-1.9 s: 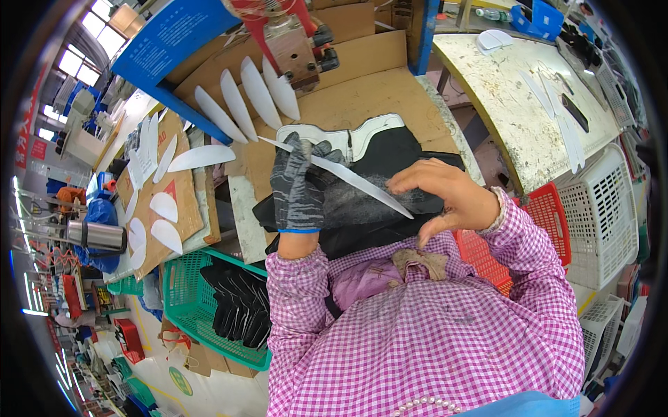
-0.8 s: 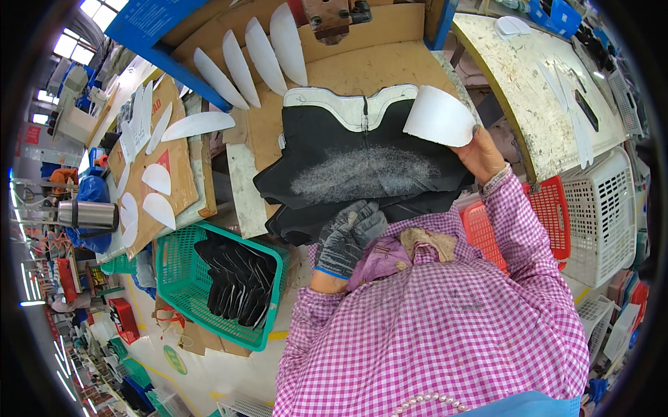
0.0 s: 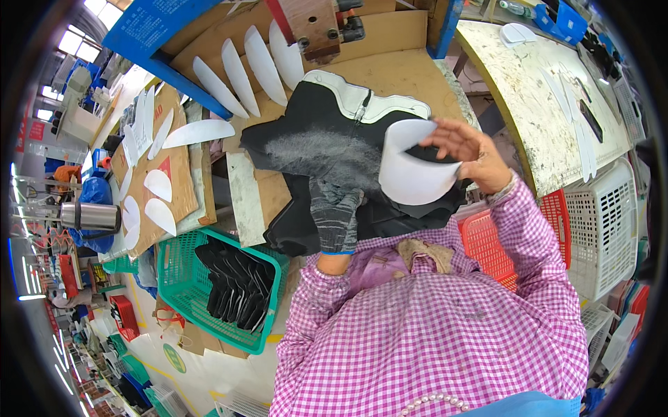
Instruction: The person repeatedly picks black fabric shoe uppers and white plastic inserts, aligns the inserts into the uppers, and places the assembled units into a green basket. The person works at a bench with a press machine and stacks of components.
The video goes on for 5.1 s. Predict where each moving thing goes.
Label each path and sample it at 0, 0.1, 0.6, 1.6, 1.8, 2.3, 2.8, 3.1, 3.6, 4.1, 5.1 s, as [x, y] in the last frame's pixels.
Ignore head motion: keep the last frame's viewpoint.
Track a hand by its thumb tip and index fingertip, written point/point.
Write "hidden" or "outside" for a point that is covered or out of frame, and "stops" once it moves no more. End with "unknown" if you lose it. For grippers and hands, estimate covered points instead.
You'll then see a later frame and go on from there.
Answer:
white half-moon plastic insert: [395, 179] [363, 174] [343, 175] [356, 190] [360, 192] [316, 172] [328, 189] [347, 190] [368, 185] [340, 192] [271, 209]
black fabric shoe upper: [344, 144] [340, 143] [326, 138] [327, 128] [327, 126] [312, 142] [322, 156] [319, 169] [334, 171] [374, 152] [245, 190]
left hand: [359, 189]/[331, 163] [360, 190]/[329, 161] [362, 189]/[329, 162] [349, 158]/[346, 142] [351, 158]/[347, 142] [287, 168]/[275, 159] [306, 197]/[300, 186] [324, 200]/[321, 189] [344, 215]/[335, 191] [388, 191]/[380, 198] [253, 230]/[249, 223]
right hand: [456, 168]/[432, 123] [433, 181]/[406, 122] [387, 163]/[341, 156] [382, 177]/[305, 165] [382, 181]/[302, 169] [412, 183]/[404, 120] [419, 166]/[402, 119] [407, 164]/[389, 136] [363, 236]/[348, 204] [377, 237]/[371, 223] [278, 204]/[278, 181]

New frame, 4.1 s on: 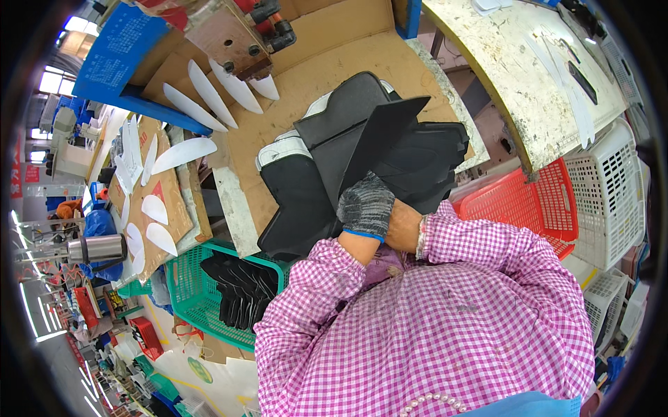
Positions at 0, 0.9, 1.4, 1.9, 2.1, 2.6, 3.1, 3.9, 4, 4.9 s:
white half-moon plastic insert: [324, 192] [257, 221] [247, 222] [248, 233] [248, 235] [251, 226] [255, 216] hidden hidden hidden
black fabric shoe upper: [355, 146] [231, 203] [218, 200] [220, 214] [226, 213] [238, 228] [223, 206] [191, 337] [164, 334] [233, 284]
black fabric shoe upper: [308, 193] [308, 193] [308, 193] [308, 193] [308, 193] [308, 193] [308, 193] [308, 193] [308, 193] [328, 196]
left hand: [375, 184]/[368, 192] [242, 244]/[239, 236] [288, 267]/[287, 250] [243, 282]/[240, 263] [235, 271]/[231, 261] [268, 242]/[240, 236] [224, 319]/[220, 303] [196, 363]/[184, 357] [191, 342]/[178, 336] [225, 294]/[215, 280]
right hand: [370, 231]/[362, 217] [261, 216]/[260, 192] [252, 211]/[249, 187] [249, 226]/[250, 212] [256, 235]/[256, 225] [294, 227]/[258, 220] [263, 202]/[252, 185] [277, 287]/[244, 300] [291, 283]/[257, 290] [333, 152]/[316, 118]

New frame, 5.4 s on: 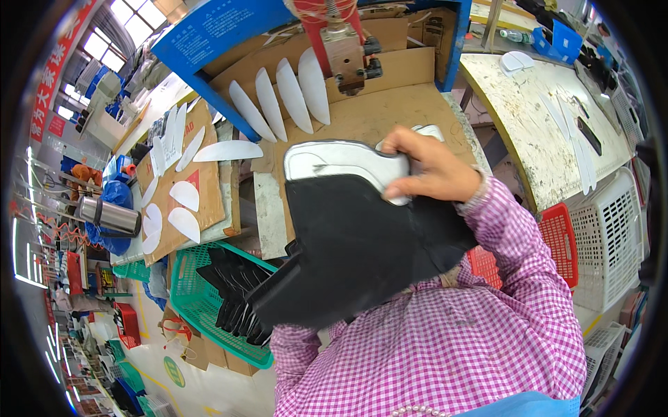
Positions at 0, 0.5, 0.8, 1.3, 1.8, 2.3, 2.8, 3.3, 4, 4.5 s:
black fabric shoe upper: [371, 229] [335, 188] [326, 146] [298, 128] [393, 112] [334, 106] [346, 122] [299, 131] [362, 125] [364, 201]
left hand: [317, 276]/[325, 263] [284, 237]/[291, 214] [286, 204]/[291, 195] [266, 193]/[264, 185] [287, 159]/[310, 141] [237, 147]/[260, 130] [256, 162]/[280, 151] [213, 184]/[230, 168] [260, 161]/[294, 144] [231, 231]/[213, 217]
right hand: [385, 196]/[388, 155] [410, 123]/[396, 111] [468, 114]/[430, 121] [404, 88]/[397, 84] [508, 122]/[501, 113] [452, 92]/[445, 84] [466, 106]/[458, 100] [414, 87]/[407, 84] [481, 109]/[473, 99] [465, 158]/[460, 147]

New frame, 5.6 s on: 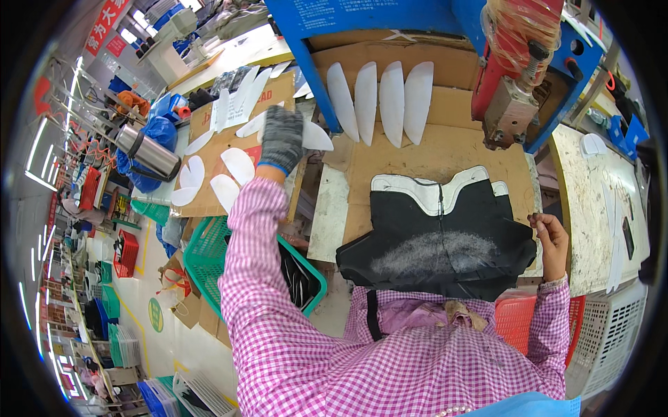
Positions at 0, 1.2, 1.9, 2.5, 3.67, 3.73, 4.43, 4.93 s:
black fabric shoe upper: [438, 240] [438, 240] [438, 240] [430, 206] [419, 191] [420, 191] [423, 183] [422, 194]
white half-moon plastic insert: [308, 133] [439, 276] [505, 219] [466, 224] [434, 221] [435, 220] [428, 199] [431, 220]
left hand: [301, 146]/[295, 113] [416, 263]/[436, 246] [408, 273]/[420, 260] [423, 239]/[407, 212] [428, 246]/[420, 219] [428, 257]/[425, 227] [424, 221]/[420, 201] [407, 213]/[404, 206]
right hand: [537, 222]/[534, 218] [475, 301]/[467, 250] [527, 231]/[514, 224] [510, 237]/[510, 229] [457, 234]/[443, 217] [455, 235]/[441, 217] [429, 235]/[405, 216] [467, 250]/[466, 243]

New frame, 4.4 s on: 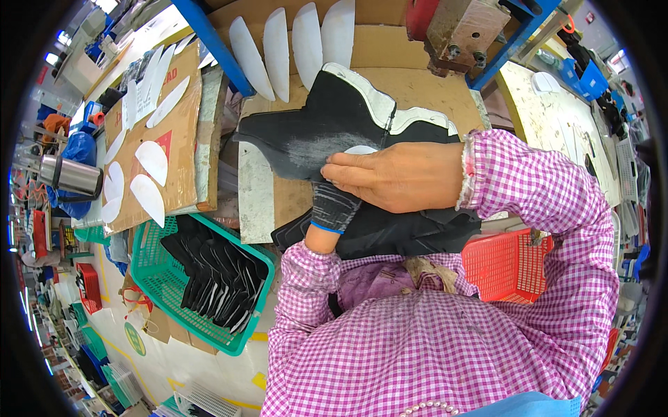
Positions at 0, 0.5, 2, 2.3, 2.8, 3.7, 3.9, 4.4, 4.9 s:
black fabric shoe upper: [355, 133] [357, 147] [417, 163] [403, 160] [277, 171] [282, 190] [285, 180] [230, 174] [270, 279]
white half-moon plastic insert: [360, 152] [365, 174] hidden [389, 178] [278, 188] [296, 180] [295, 175] hidden hidden
left hand: [364, 176]/[355, 154] [342, 171]/[338, 163] [401, 198]/[397, 173] [369, 180]/[364, 156] [235, 206]/[225, 198] [264, 232]/[255, 220] [288, 270]/[255, 253] [244, 234]/[222, 211] [300, 269]/[275, 257]
right hand: [371, 194]/[337, 177] [420, 203]/[418, 196] [393, 234]/[390, 208] [398, 226]/[394, 195] [318, 223]/[303, 193] [311, 156]/[316, 150] [304, 142]/[315, 135] [292, 237]/[280, 144] [286, 258]/[253, 212]

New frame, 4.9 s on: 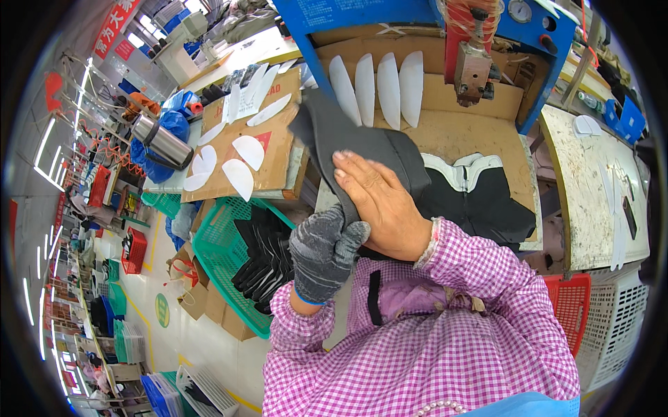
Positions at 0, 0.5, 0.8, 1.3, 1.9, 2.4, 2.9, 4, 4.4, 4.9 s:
black fabric shoe upper: [360, 156] [387, 197] [391, 207] [391, 208] [409, 251] [413, 263] [402, 250] [373, 180] [377, 215] [299, 301]
left hand: [362, 223]/[347, 210] [366, 207]/[361, 194] [357, 203]/[362, 197] [372, 223]/[368, 213] [373, 218]/[377, 214] [354, 201]/[365, 200] [350, 226]/[350, 219] [371, 235]/[358, 214] [296, 279]/[303, 267] [307, 280]/[292, 255]
right hand: [352, 224]/[342, 172] [382, 212]/[364, 176] [382, 209]/[376, 194] [401, 222]/[400, 215] [394, 220]/[402, 192] [392, 235]/[386, 223] [398, 189]/[396, 178] [376, 241]/[341, 204] [349, 248]/[334, 236] [324, 333]/[303, 336]

